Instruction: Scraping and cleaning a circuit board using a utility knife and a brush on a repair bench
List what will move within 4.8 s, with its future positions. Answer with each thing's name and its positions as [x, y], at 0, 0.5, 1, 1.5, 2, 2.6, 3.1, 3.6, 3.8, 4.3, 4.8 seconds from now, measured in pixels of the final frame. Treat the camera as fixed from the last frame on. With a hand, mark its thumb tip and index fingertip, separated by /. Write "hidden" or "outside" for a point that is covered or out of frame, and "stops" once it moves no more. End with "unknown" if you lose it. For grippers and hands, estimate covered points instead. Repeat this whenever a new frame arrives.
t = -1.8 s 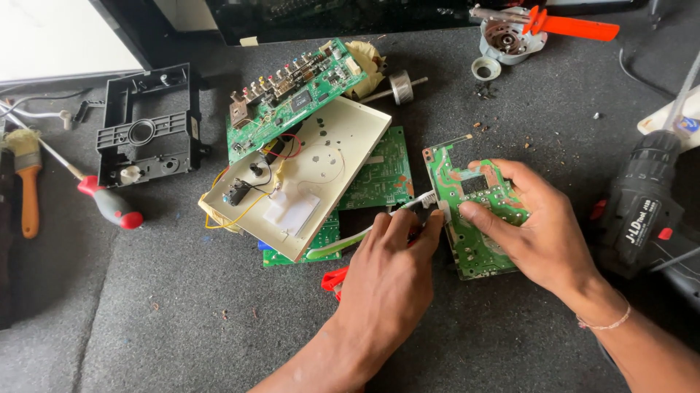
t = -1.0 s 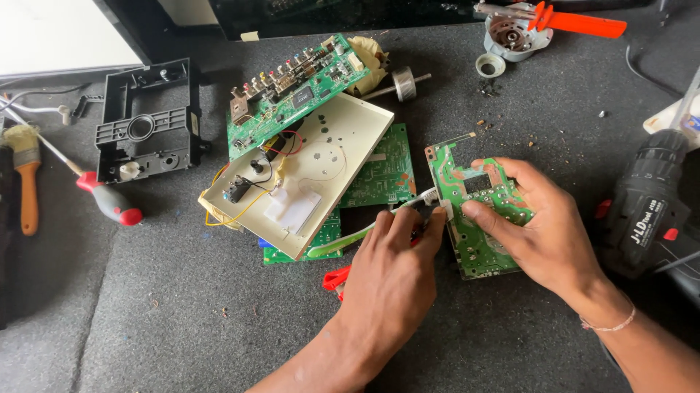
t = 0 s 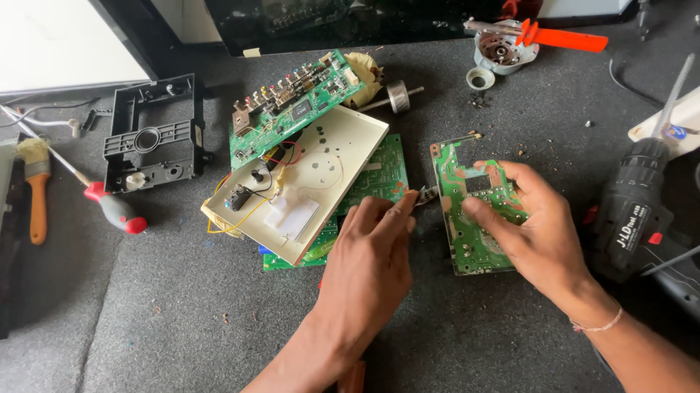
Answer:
green circuit board with rectangular cutout: [481, 207] [497, 196] [490, 195] [478, 192] [456, 190] [454, 210] stops
red utility knife: [419, 240] [426, 247] [423, 247] [424, 249] [425, 249] [434, 265] [437, 267] [441, 268] stops
left hand: [408, 227]/[416, 192] [446, 260]/[458, 234] [442, 263]/[456, 233] [443, 264]/[454, 231] [451, 262]/[449, 235] [445, 275]/[462, 233] [447, 290]/[461, 237] [449, 288]/[463, 240] [451, 289]/[462, 241] [454, 284]/[463, 238] [457, 282]/[463, 239]
right hand: [471, 203]/[481, 169] [489, 185]/[506, 156] [472, 200]/[500, 143] [478, 202]/[487, 152] [477, 208]/[475, 158] [471, 205]/[462, 170] stops

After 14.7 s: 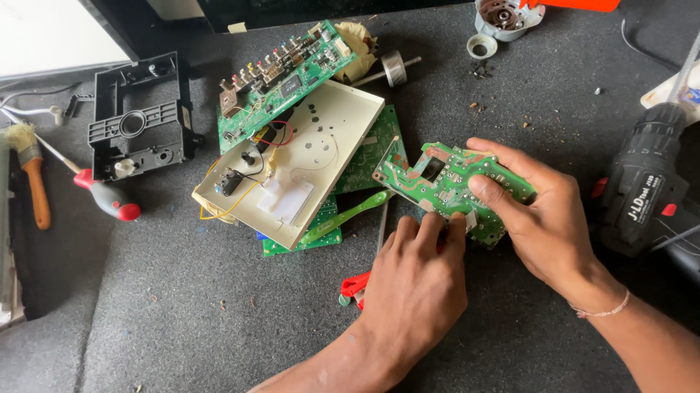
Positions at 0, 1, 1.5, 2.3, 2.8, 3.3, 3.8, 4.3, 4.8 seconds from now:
left hand: [455, 257]/[458, 217] [455, 248]/[458, 211] [461, 252]/[469, 210] stops
right hand: [473, 181]/[471, 144] [481, 178]/[483, 142] stops

